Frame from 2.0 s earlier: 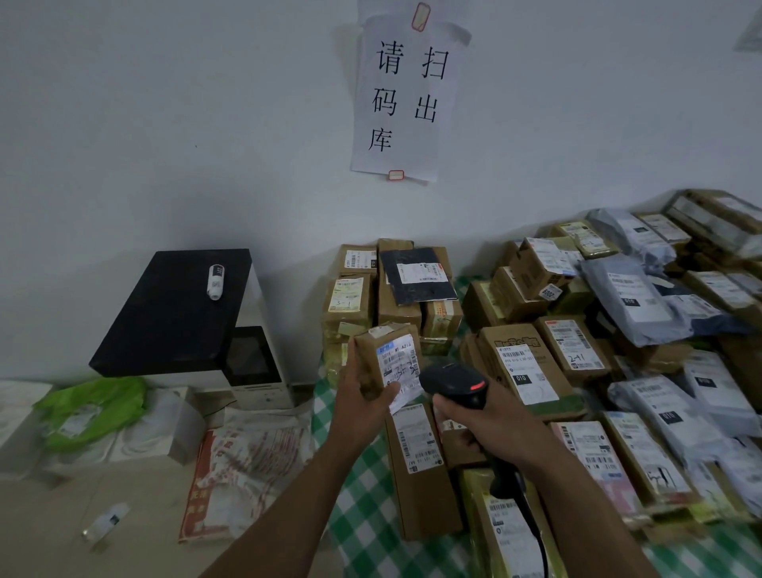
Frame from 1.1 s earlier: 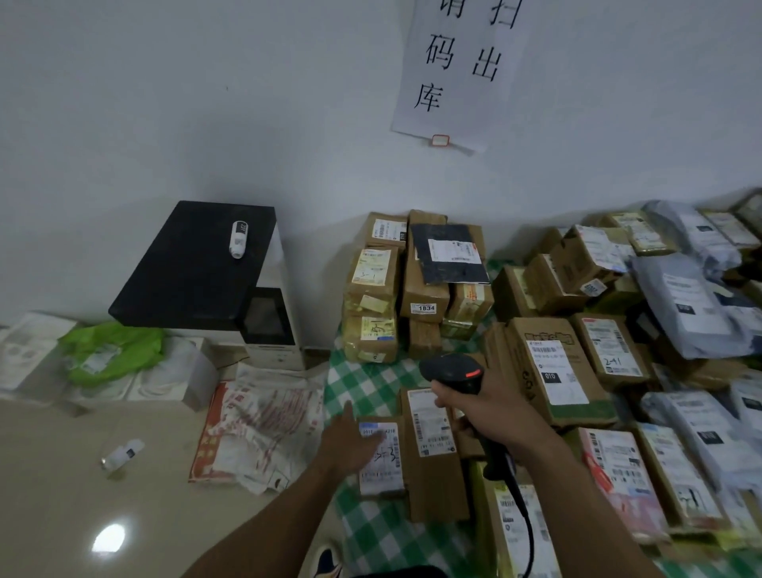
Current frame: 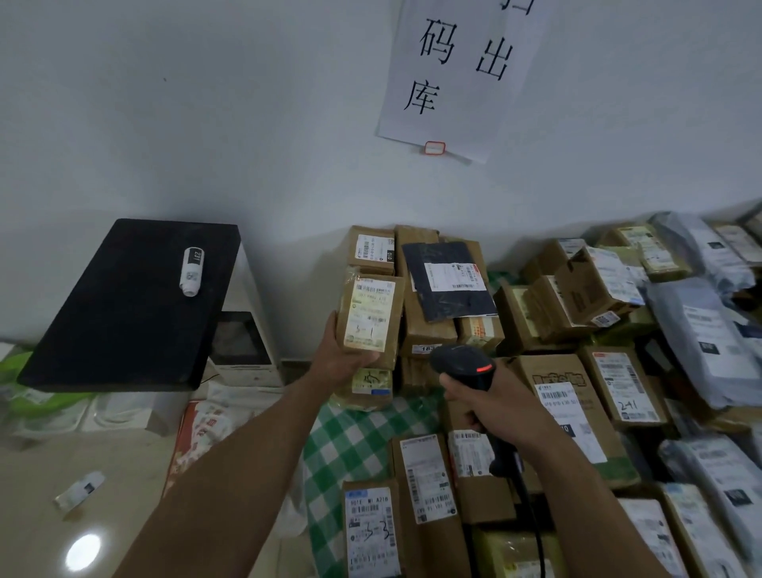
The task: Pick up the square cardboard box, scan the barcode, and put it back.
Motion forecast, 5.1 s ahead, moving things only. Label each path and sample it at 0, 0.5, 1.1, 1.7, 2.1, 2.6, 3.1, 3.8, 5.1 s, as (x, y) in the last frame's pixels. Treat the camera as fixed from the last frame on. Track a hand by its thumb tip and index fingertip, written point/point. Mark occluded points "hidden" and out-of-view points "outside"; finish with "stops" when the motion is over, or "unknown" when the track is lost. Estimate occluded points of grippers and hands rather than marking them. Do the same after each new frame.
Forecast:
black barcode scanner: (464, 367) (497, 378) (528, 438) (514, 453) (514, 450) (601, 456) (581, 476) (515, 492) (447, 441)
cardboard box with pale yellow label: (370, 316) (403, 372) (428, 410) (411, 398) (414, 392) (473, 453) (470, 472) (448, 508) (433, 506)
yellow-taped cardboard box: (367, 384) (367, 384) (367, 384) (367, 384) (367, 384) (367, 384) (367, 384) (367, 384) (353, 370)
left hand: (383, 361)/(354, 319) (436, 426)/(386, 359) (418, 418)/(364, 357) (415, 415)/(358, 360) (419, 412)/(360, 358) (459, 474)/(433, 429) (463, 488)/(427, 439) (438, 500)/(399, 471) (359, 377)/(330, 375)
right hand: (443, 374)/(446, 357) (467, 392)/(477, 371) (493, 451)/(504, 420) (481, 476)/(482, 439) (483, 473)/(483, 437) (569, 461)/(567, 448) (551, 485)/(549, 481) (489, 502)/(488, 483) (424, 447)/(428, 434)

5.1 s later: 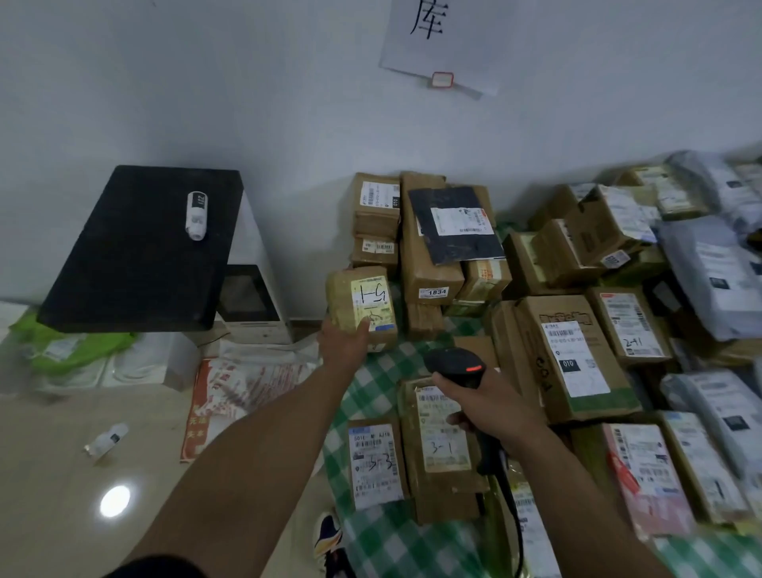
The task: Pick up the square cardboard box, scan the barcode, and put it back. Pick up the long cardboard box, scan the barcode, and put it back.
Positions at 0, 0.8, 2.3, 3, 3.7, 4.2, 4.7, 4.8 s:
black barcode scanner: (456, 367) (460, 346) (496, 368) (566, 386) (623, 496) (553, 414) (515, 274) (519, 264)
yellow-taped cardboard box: (363, 305) (378, 319) (366, 265) (449, 329) (550, 480) (541, 471) stops
left hand: (368, 320)/(340, 320) (395, 353)/(349, 327) (388, 330)/(319, 270) (473, 399)/(404, 327) (604, 572)/(522, 445) (453, 402)/(458, 400) (441, 279)/(442, 276) (450, 267)/(448, 256)
right hand: (434, 372)/(438, 363) (438, 355)/(444, 339) (466, 392)/(473, 348) (535, 403)/(538, 371) (600, 504)/(604, 474) (531, 420)/(527, 398) (493, 277)/(494, 270) (495, 266)/(498, 264)

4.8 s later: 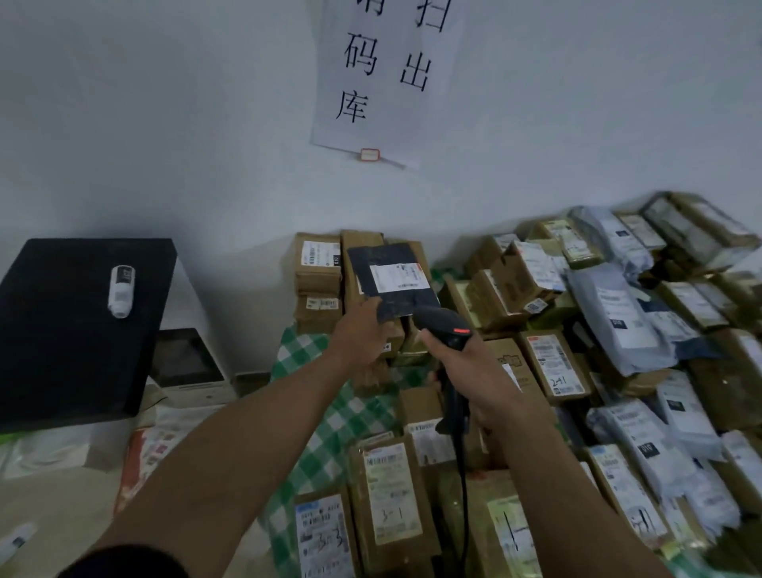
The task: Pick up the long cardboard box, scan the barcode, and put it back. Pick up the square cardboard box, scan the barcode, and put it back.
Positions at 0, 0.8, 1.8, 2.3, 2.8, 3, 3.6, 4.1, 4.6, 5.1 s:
black barcode scanner: (444, 327) (453, 310) (478, 360) (479, 364) (499, 359) (542, 375) (548, 391) (506, 358) (501, 349) (524, 357)
flat black mailer with white label: (393, 280) (402, 278) (381, 286) (387, 287) (413, 299) (457, 337) (498, 379) (541, 394) stops
small cardboard box with red-printed tape: (428, 327) (428, 327) (428, 327) (428, 327) (428, 327) (428, 327) (428, 327) (430, 308) (430, 314) (458, 337)
left hand: (388, 324)/(386, 312) (377, 310)/(373, 278) (360, 308)/(352, 293) (365, 304)/(355, 286) (389, 315)/(383, 300) (438, 341)/(422, 313) (474, 405)/(474, 376) (433, 323)/(431, 302) (435, 347)/(431, 278) (459, 394)/(415, 305)
right hand: (423, 331)/(427, 326) (434, 312)/(438, 304) (451, 368)/(456, 342) (454, 371)/(457, 360) (476, 360)/(474, 350) (516, 368)/(520, 354) (523, 387)/(523, 389) (487, 354)/(484, 355) (483, 347)/(479, 349) (506, 348)/(499, 348)

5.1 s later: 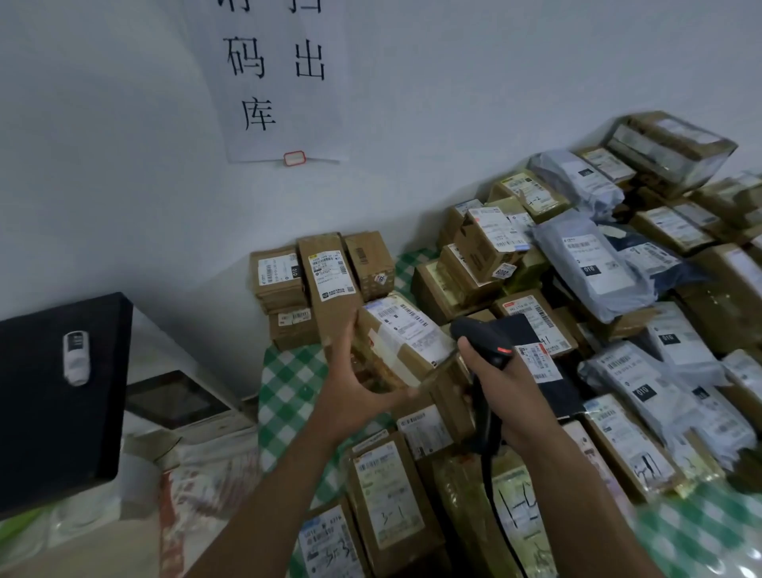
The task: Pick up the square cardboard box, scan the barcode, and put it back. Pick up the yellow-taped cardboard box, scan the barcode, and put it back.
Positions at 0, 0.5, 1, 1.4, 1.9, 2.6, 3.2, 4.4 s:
black barcode scanner: (482, 342) (478, 379) (449, 407) (435, 419) (485, 387) (483, 398) (410, 332) (438, 315)
small cardboard box with red-printed tape: (402, 341) (401, 394) (370, 387) (369, 378) (377, 387) (420, 414) (419, 430) (419, 430)
long cardboard box with yellow-cornered label: (333, 290) (333, 290) (333, 290) (333, 290) (333, 290) (333, 290) (331, 294) (351, 293)
left hand: (420, 397)/(361, 312) (392, 409)/(350, 345) (376, 400)/(338, 339) (374, 396)/(335, 338) (380, 402)/(343, 354) (427, 411)/(397, 386) (358, 347)/(337, 325) (382, 380)/(355, 344)
right hand: (460, 337)/(458, 337) (443, 407)/(467, 374) (423, 425)/(437, 397) (410, 433)/(419, 406) (456, 400)/(456, 403) (455, 405)/(460, 397) (386, 340)/(397, 324) (413, 315)/(430, 301)

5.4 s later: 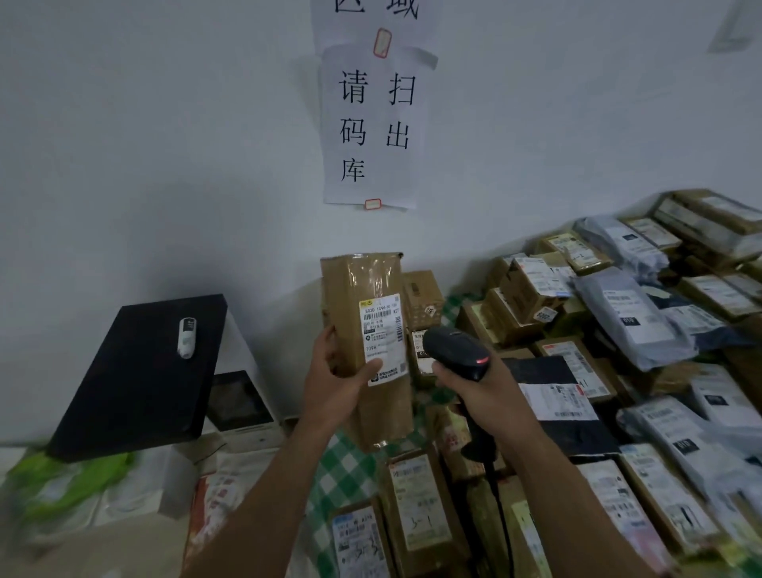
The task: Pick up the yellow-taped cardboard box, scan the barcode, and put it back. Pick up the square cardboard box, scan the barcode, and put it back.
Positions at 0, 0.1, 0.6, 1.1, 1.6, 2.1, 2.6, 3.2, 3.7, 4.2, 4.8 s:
black barcode scanner: (457, 353) (445, 354) (423, 366) (424, 362) (409, 370) (396, 369) (435, 355) (451, 351) (455, 344) (462, 353) (428, 369)
long cardboard box with yellow-cornered label: (369, 347) (360, 353) (341, 354) (342, 356) (334, 401) (348, 432) stops
narrow long cardboard box with red-marked label: (394, 367) (394, 367) (394, 367) (394, 367) (394, 367) (394, 367) (366, 322) (380, 309) (390, 300) (390, 332) (371, 355)
left hand: (382, 361)/(336, 322) (376, 368)/(326, 329) (366, 374)/(309, 340) (364, 376)/(310, 343) (335, 406)/(300, 388) (342, 428)/(336, 423) (406, 382)/(404, 371) (419, 381)/(381, 353) (421, 402)/(393, 350) (402, 373)/(388, 340) (369, 372)/(365, 331)
right hand: (432, 364)/(453, 338) (421, 369)/(438, 341) (401, 382)/(410, 358) (403, 378)/(412, 354) (388, 384)/(393, 363) (378, 383)/(383, 367) (419, 366)/(423, 352) (435, 359)/(441, 347) (415, 354)/(470, 329) (413, 382)/(449, 340) (401, 391)/(412, 369)

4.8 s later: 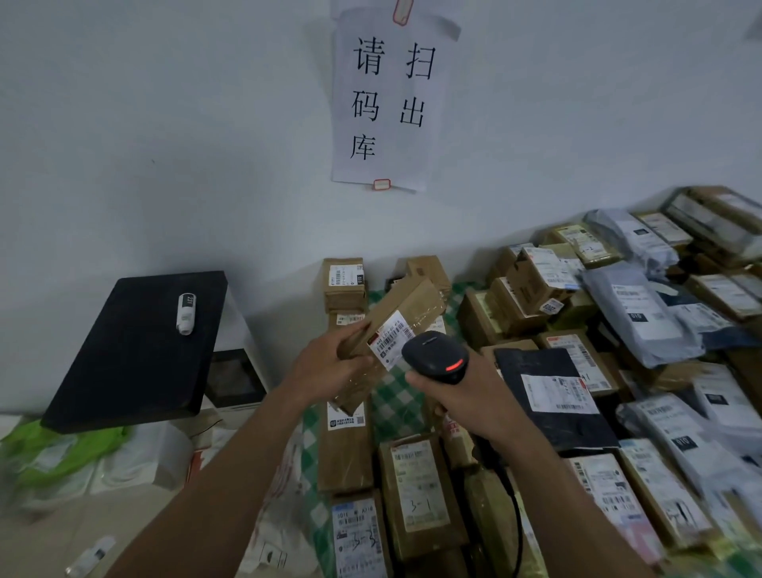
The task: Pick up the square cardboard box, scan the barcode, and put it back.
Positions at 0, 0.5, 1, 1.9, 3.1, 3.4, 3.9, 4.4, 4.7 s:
black barcode scanner: (437, 356) (424, 368) (425, 369) (459, 348) (473, 340) (477, 343) (476, 345) (484, 341) (482, 328)
narrow long cardboard box with red-marked label: (386, 340) (377, 343) (378, 344) (404, 364) (392, 369) (397, 374) stops
small square cardboard box with 010 label: (437, 325) (437, 325) (437, 325) (437, 325) (437, 325) (432, 328) (434, 335) (433, 323) (424, 311)
left hand: (373, 357)/(371, 315) (364, 355)/(361, 317) (362, 356)/(363, 321) (417, 377)/(390, 354) (411, 390)/(398, 385) (430, 349)/(423, 327) (431, 369)/(420, 318) (436, 345)/(417, 311) (418, 324)/(391, 304)
right hand: (409, 377)/(419, 355) (397, 387)/(404, 372) (399, 390)/(405, 365) (435, 354)/(440, 343) (451, 344)/(455, 347) (458, 345)/(459, 354) (456, 346)/(459, 355) (465, 342)/(465, 351) (460, 330)/(465, 326)

